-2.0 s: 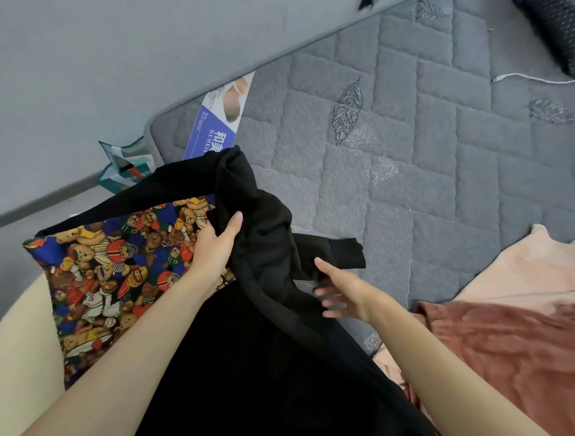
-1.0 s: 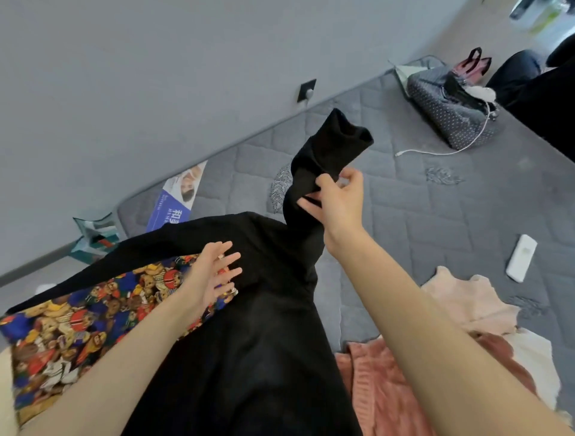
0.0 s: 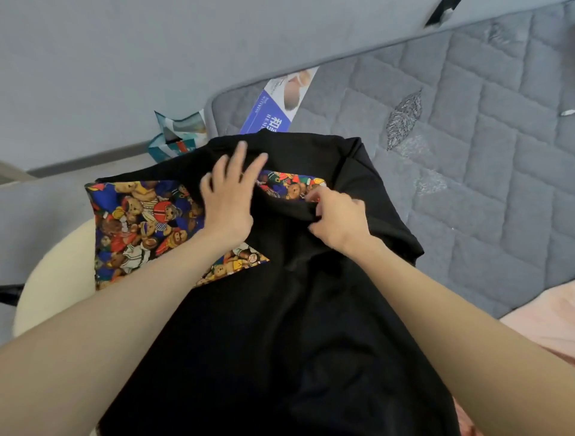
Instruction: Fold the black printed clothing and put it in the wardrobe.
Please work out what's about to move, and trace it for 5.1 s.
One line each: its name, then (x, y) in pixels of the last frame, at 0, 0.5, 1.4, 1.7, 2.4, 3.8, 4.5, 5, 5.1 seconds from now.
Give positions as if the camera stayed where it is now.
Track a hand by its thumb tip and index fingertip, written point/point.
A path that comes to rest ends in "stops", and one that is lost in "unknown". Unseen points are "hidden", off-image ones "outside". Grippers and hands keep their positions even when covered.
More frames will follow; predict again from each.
black sweatshirt with bear print: (265, 288) (267, 278) (230, 307) (235, 292) (236, 261) (223, 231) (247, 336) (252, 326) (252, 327)
left hand: (239, 209)/(261, 150) (214, 202)/(229, 194) (169, 294)/(160, 268) (156, 251)/(148, 238) (184, 216)/(168, 183) (108, 109)/(94, 84) (167, 379)/(170, 344) (215, 286)/(202, 252) (207, 292)/(186, 258)
right hand: (314, 223)/(308, 197) (362, 232)/(348, 212) (274, 225)/(267, 200) (281, 207)/(280, 186) (253, 217)/(262, 179) (302, 98)/(288, 77) (333, 347)/(334, 326) (263, 285)/(259, 247) (284, 281)/(287, 239)

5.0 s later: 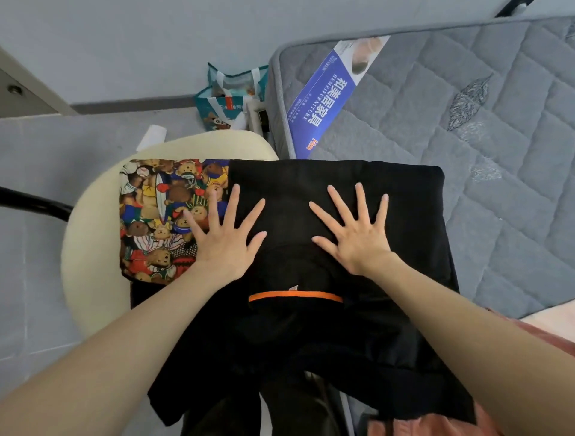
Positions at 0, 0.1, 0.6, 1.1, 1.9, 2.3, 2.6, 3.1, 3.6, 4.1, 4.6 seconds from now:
black sweatshirt with bear print: (296, 274) (297, 275) (298, 272) (297, 193) (286, 243) (282, 243) (274, 244) (272, 241) (271, 282) (259, 285) (243, 257)
left hand: (265, 231)/(258, 196) (258, 235)/(241, 199) (224, 195)/(218, 150) (196, 97)/(215, 65) (208, 304)/(225, 265) (274, 218)/(269, 182) (263, 228)/(250, 191) (317, 208)/(308, 175) (246, 229)/(227, 235) (258, 205)/(237, 206) (180, 112)/(177, 148)
right hand: (313, 237)/(315, 200) (334, 237)/(341, 198) (356, 194)/(346, 158) (388, 106)/(383, 77) (362, 289)/(355, 279) (303, 220)/(307, 189) (369, 236)/(383, 210) (329, 292)/(355, 237) (348, 242)/(335, 199) (319, 221)/(350, 223) (301, 130)/(305, 167)

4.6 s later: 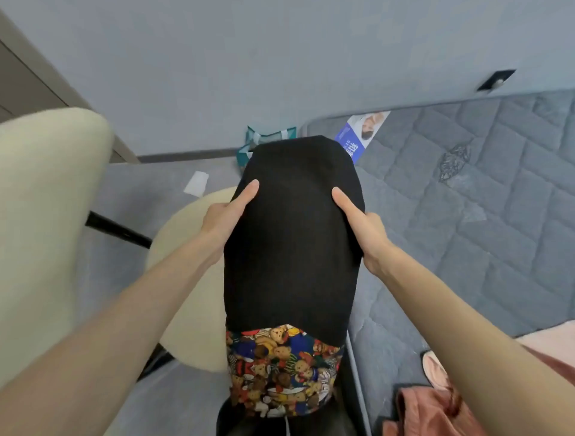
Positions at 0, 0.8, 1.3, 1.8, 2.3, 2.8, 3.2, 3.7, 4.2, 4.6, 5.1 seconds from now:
black sweatshirt with bear print: (290, 270) (240, 144) (259, 265) (255, 256) (257, 260) (255, 259) (256, 256) (278, 346) outside hidden hidden
left hand: (258, 179)/(245, 197) (158, 91)/(172, 135) (211, 257)/(215, 262) (213, 246)/(189, 224) (236, 244)/(225, 221) (232, 255)/(211, 237) (230, 252)/(207, 235) (242, 344)/(210, 325) outside unknown
right hand: (331, 190)/(332, 211) (279, 104)/(291, 124) (294, 253)/(298, 253) (285, 227)/(298, 209) (257, 235)/(256, 210) (268, 242)/(273, 217) (269, 240)/(273, 216) (286, 327)/(289, 297) outside unknown

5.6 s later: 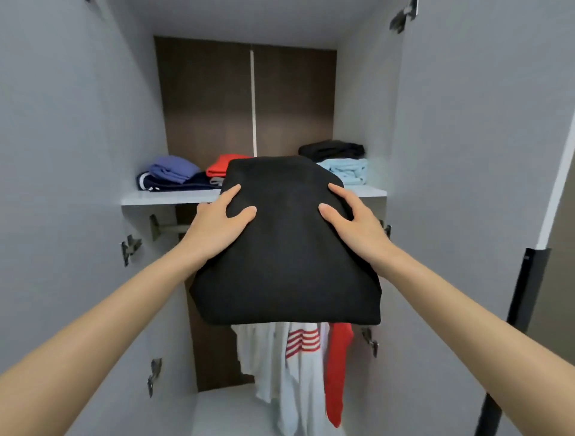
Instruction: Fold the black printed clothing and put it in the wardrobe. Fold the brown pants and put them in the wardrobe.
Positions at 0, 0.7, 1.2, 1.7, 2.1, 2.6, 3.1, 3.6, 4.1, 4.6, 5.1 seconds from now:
black sweatshirt with bear print: (286, 243) (294, 152) (317, 128) (324, 139) (321, 141) (325, 135) (325, 135) (325, 135) hidden hidden hidden
left hand: (254, 202)/(241, 177) (269, 127)/(257, 120) (299, 113)/(288, 109) (309, 129)/(304, 128) (307, 128)/(304, 126) (311, 124)/(309, 112) (318, 150)/(320, 138) (340, 220)/(349, 206) (535, 426)/(571, 425) unknown
right hand: (321, 202)/(328, 180) (315, 124)/(310, 112) (335, 110)/(329, 101) (323, 124)/(323, 123) (330, 129)/(331, 128) (340, 126)/(339, 118) (364, 151)/(358, 145) (406, 241)/(398, 233) outside unknown

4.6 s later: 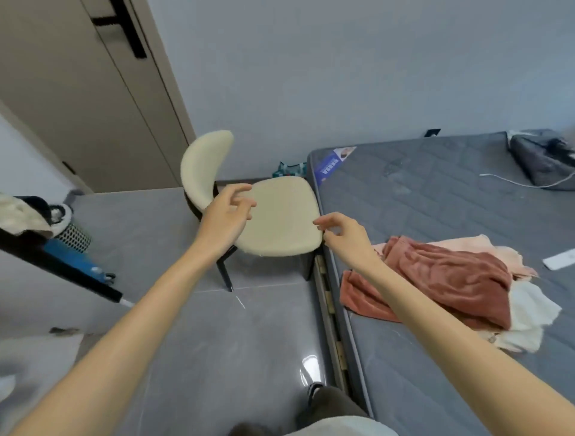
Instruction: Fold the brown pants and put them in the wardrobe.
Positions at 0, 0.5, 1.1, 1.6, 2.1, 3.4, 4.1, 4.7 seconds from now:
brown fleece pants: (436, 280) (436, 280) (436, 280) (431, 277) (411, 267) (101, 291) outside outside
left hand: (246, 199)/(253, 185) (365, 228)/(368, 224) (388, 251)/(387, 254) (400, 255)/(393, 251) (379, 264)/(380, 260) outside outside outside
right hand: (328, 236)/(312, 224) (418, 264)/(410, 257) (407, 263)/(405, 261) (427, 264)/(417, 253) (403, 257)/(397, 234) (149, 215)/(160, 180) (105, 193)/(80, 199) outside

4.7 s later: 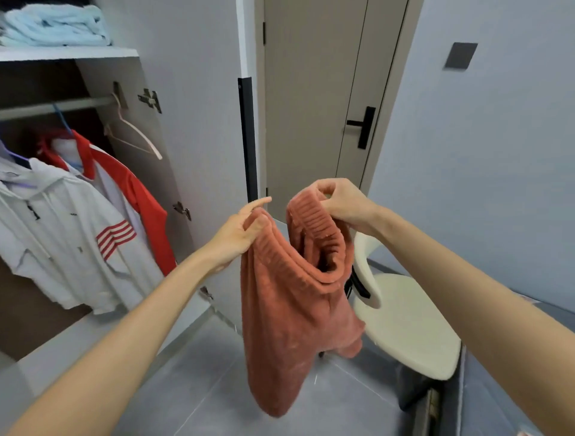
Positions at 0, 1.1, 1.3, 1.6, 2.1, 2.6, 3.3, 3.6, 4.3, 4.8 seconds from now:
brown fleece pants: (296, 301) (316, 298) (324, 283) (341, 297) (389, 348) (441, 314) (462, 236) (447, 233) (419, 274) (410, 296)
left hand: (272, 214)/(281, 205) (334, 210)/(328, 220) (324, 216)/(316, 220) (332, 259)/(312, 237) (383, 285)/(385, 236) (441, 259)/(441, 232) (454, 202)/(459, 188) (442, 207)/(444, 192) (411, 266)/(412, 263) (395, 288)/(388, 283)
right hand: (298, 208)/(303, 206) (342, 280)/(340, 267) (356, 254)/(372, 245) (364, 260)/(390, 239) (417, 286)/(429, 272) (467, 281)/(484, 255) (489, 219)/(488, 206) (473, 216)/(471, 207) (443, 280)/(440, 273) (431, 298)/(434, 296)

